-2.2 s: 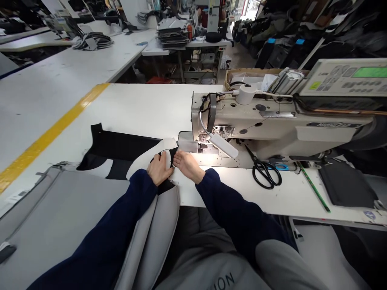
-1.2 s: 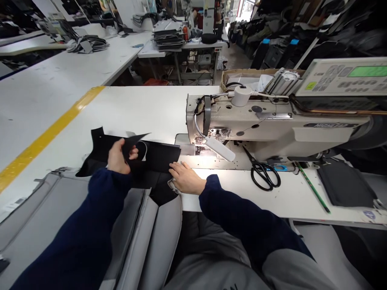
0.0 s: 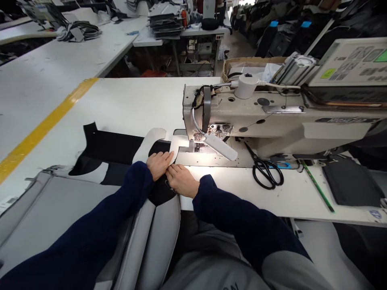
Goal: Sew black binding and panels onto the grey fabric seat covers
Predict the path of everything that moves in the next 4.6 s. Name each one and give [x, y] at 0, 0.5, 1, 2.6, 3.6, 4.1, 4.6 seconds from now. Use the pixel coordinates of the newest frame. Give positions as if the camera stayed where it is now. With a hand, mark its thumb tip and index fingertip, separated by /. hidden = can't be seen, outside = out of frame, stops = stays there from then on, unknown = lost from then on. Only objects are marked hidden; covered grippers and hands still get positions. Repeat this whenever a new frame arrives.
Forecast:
grey seat cover with black panels: [85, 201] [87, 199] [106, 188] [113, 183] [115, 179] [113, 173] [109, 164]
left hand: [167, 161]/[173, 152] [168, 162]/[176, 154] [189, 157]/[195, 149] [189, 156]/[196, 152] [187, 160]/[189, 163] [193, 157]/[194, 158] [187, 144]/[187, 148]
right hand: [169, 177]/[167, 172] [170, 177]/[169, 173] [191, 169]/[190, 169] [201, 164]/[196, 160] [208, 181]/[196, 178] [203, 173]/[197, 170] [205, 169]/[197, 163]

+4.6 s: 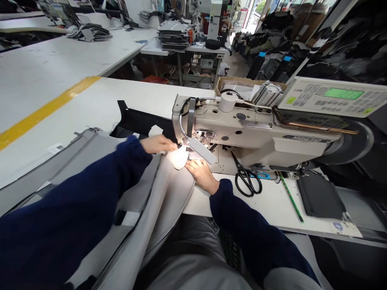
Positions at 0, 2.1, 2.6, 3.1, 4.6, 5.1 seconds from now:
grey seat cover with black panels: [97, 157] [93, 150] [90, 131] [89, 168] [99, 146] [98, 149]
left hand: [175, 146]/[175, 150] [181, 156]/[179, 158] [168, 158]/[162, 155] [179, 184]/[172, 193] [182, 158]/[184, 160] [181, 160]/[185, 161]
right hand: [191, 172]/[184, 165] [179, 180]/[178, 168] [144, 202]/[148, 184] [181, 208]/[179, 202] [180, 170]/[179, 169] [207, 153]/[207, 152]

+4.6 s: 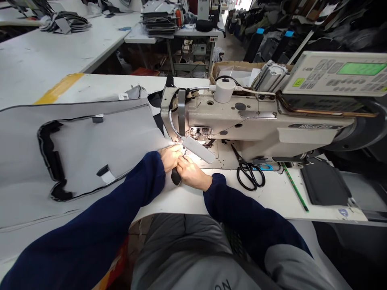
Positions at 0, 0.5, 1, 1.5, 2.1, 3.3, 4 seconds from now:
left hand: [179, 156]/[182, 158] [179, 159]/[183, 159] [178, 155]/[183, 156] [172, 156]/[170, 157] [174, 150]/[174, 149] unknown
right hand: [178, 169]/[177, 168] [206, 149]/[205, 148] [206, 150]/[205, 148] [176, 176]/[173, 163] [181, 168]/[179, 166] [177, 176]/[182, 162] [181, 168]/[178, 165]

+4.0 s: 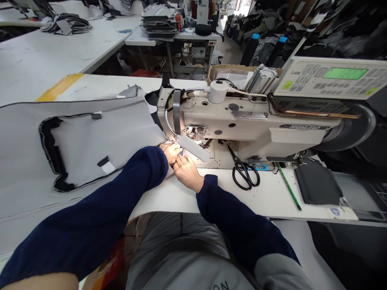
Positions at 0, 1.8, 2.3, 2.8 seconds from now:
left hand: [177, 154]/[176, 154] [169, 151]/[169, 151] [168, 152]/[170, 155] [167, 157]/[167, 159]
right hand: [177, 167]/[175, 165] [166, 176]/[166, 179] [165, 178]/[165, 178] [165, 178]/[164, 173]

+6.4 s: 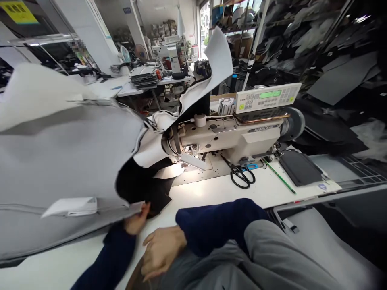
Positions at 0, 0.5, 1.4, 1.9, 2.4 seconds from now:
grey seat cover with black panels: hidden hidden [78, 188] [84, 187] [89, 191]

